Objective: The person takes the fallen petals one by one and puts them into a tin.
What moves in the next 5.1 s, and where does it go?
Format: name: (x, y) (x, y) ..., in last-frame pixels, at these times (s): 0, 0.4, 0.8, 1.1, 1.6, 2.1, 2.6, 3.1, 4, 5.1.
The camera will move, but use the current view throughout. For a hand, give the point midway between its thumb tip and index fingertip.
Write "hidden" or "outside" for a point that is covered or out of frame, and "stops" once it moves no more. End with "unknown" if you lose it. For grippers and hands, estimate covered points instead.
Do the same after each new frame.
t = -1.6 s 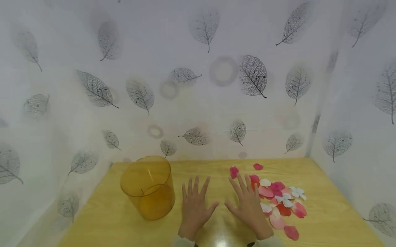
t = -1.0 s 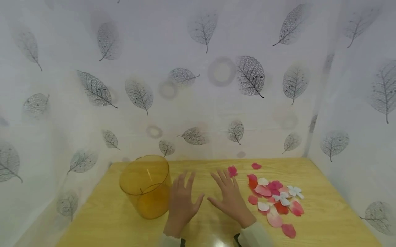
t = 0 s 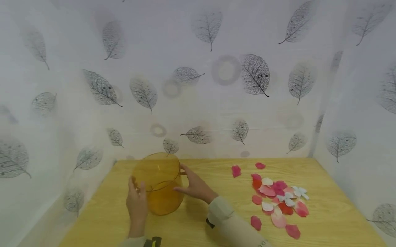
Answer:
amber transparent tin: (159, 184) (176, 182) (185, 182) stops
dark pink petal: (256, 222) (256, 222) (256, 222) (256, 222) (256, 222) (256, 222) (256, 222) (254, 219) (251, 215) (254, 204)
left hand: (135, 179) (153, 177) (164, 177) (173, 178) (198, 186) (197, 188) stops
right hand: (175, 176) (191, 176) (202, 177) (203, 177) (213, 178) (247, 203) (254, 227) (254, 225) (252, 220) (253, 209)

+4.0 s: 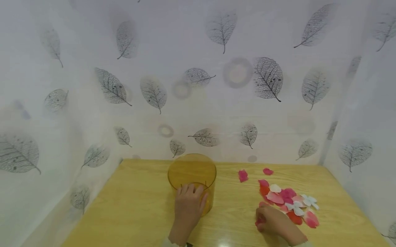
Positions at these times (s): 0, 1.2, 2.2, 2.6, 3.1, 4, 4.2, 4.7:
dark pink petal: (259, 222) (263, 212) (192, 164) hidden hidden hidden hidden hidden
right hand: (259, 227) (260, 216) (191, 168) (189, 170) (207, 172) (238, 172) (246, 172) (249, 174)

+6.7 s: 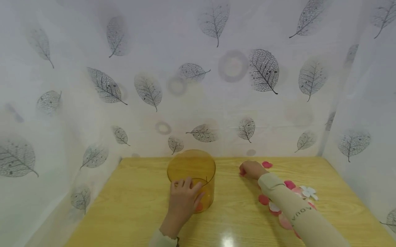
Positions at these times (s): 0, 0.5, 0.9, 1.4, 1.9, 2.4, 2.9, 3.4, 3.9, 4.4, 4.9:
magenta petal: (243, 171) (244, 169) (243, 163) (215, 154) (200, 165) hidden hidden hidden hidden hidden hidden
right hand: (243, 175) (245, 174) (241, 166) (215, 157) (198, 168) (212, 165) (246, 162) (263, 171) (271, 180) (274, 181) (272, 174)

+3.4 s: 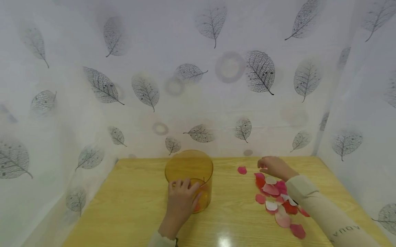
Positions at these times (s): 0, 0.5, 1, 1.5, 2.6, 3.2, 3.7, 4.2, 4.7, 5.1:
cream white petal: (270, 180) (270, 180) (270, 181) (270, 176) (200, 166) hidden hidden hidden hidden hidden
right hand: (260, 171) (268, 180) (270, 181) (269, 173) (197, 168) (188, 170) (207, 166) (247, 185) (258, 198) (259, 199)

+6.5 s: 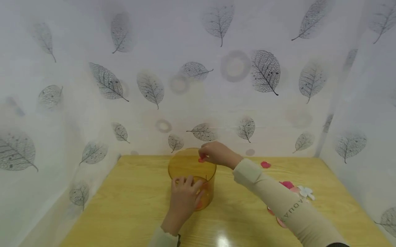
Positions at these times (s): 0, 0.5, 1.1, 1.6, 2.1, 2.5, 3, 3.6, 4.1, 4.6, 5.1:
rose pink petal: (202, 160) (188, 160) hidden hidden hidden hidden hidden hidden hidden hidden hidden
light pink petal: (274, 190) (274, 190) (274, 190) (274, 190) (274, 190) (274, 190) (272, 189) (273, 189) (273, 187) (275, 186) (272, 171)
right hand: (202, 161) (189, 158) (200, 159) (246, 170) (274, 185) (270, 187) (269, 187) (271, 186) (271, 184) (271, 186) (270, 175)

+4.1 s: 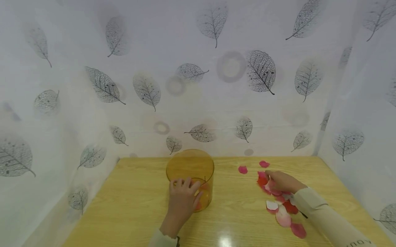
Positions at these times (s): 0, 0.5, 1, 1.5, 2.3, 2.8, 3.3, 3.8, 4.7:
light pink petal: (270, 187) (273, 186) (270, 170) (230, 152) (200, 164) (196, 182) stops
right hand: (269, 184) (269, 186) (267, 174) (230, 157) (198, 166) (221, 164) (260, 180) (269, 199) (269, 206)

